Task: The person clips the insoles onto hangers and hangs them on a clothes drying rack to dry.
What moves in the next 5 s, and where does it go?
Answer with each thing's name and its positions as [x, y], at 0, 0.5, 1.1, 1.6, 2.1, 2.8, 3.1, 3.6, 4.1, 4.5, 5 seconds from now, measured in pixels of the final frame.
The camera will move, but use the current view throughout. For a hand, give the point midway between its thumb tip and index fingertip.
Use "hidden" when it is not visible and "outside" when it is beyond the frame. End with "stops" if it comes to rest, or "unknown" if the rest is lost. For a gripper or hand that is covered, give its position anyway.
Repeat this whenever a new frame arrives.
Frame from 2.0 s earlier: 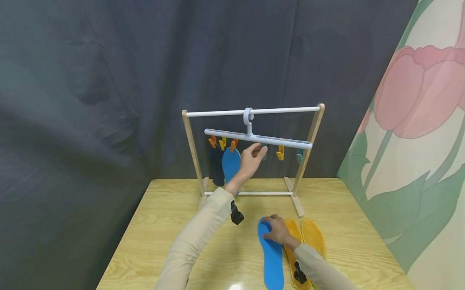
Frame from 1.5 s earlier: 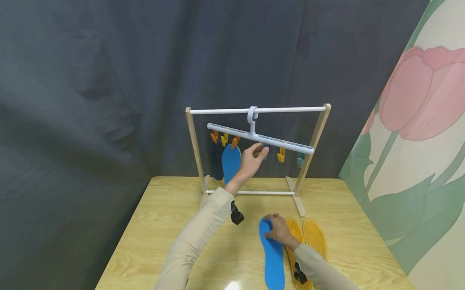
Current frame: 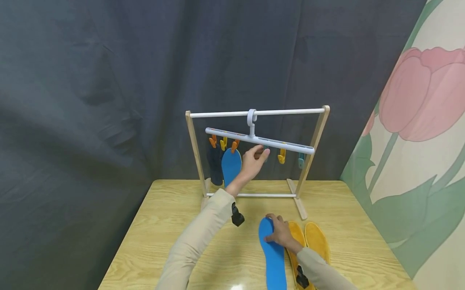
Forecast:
blue insole: [274, 255] [273, 254] [273, 249] [271, 242] [268, 232] [266, 218] [265, 212] [265, 201] [265, 197] stops
right hand: [271, 228] [273, 225] [271, 222] [273, 213] [270, 205] [271, 197] [272, 193] [274, 183] [275, 178] stops

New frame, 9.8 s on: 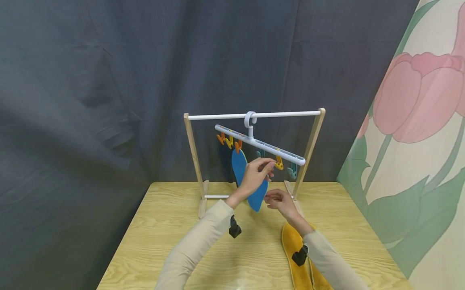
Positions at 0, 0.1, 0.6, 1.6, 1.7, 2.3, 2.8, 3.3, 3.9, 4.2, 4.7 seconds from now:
right hand: [272, 196] [273, 197] [279, 205] [292, 225] [292, 226] [292, 232] [291, 232] [291, 230] [294, 230] [292, 229] [289, 225]

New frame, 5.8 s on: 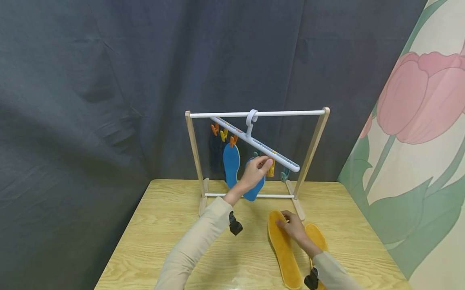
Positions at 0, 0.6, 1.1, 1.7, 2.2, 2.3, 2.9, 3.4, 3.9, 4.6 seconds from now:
yellow insole: [284, 248] [282, 241] [277, 231] [275, 223] [274, 216] [274, 215] [273, 210] [270, 208] [271, 206] [270, 200]
right hand: [283, 218] [282, 212] [280, 205] [277, 199] [278, 192] [278, 191] [278, 187] [279, 184] [279, 183] [277, 189]

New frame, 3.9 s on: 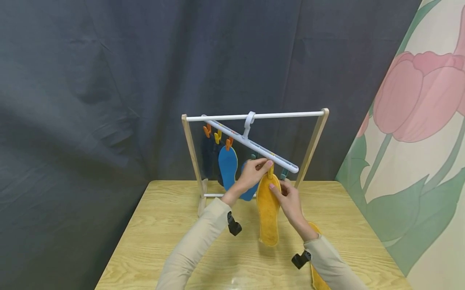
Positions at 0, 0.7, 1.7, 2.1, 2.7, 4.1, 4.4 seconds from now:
yellow insole: [269, 209] [268, 202] [270, 195] [269, 197] [267, 201] stops
left hand: [278, 163] [274, 162] [274, 162] [284, 167] [293, 172] stops
right hand: [277, 184] [276, 190] [279, 197] [277, 200] [280, 208] [298, 224] [302, 227]

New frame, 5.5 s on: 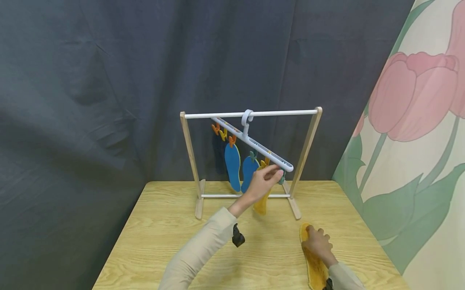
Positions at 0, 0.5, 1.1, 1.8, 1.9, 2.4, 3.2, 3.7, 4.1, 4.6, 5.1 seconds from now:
yellow insole: [314, 259] [314, 260] [311, 258] [306, 257] [306, 257] [303, 255] [296, 249] [294, 245] [292, 241] [289, 237] [283, 227]
right hand: [312, 237] [310, 236] [310, 233] [314, 230] [314, 230] [307, 227] [301, 221] [297, 217] [295, 213] [294, 210] [289, 206]

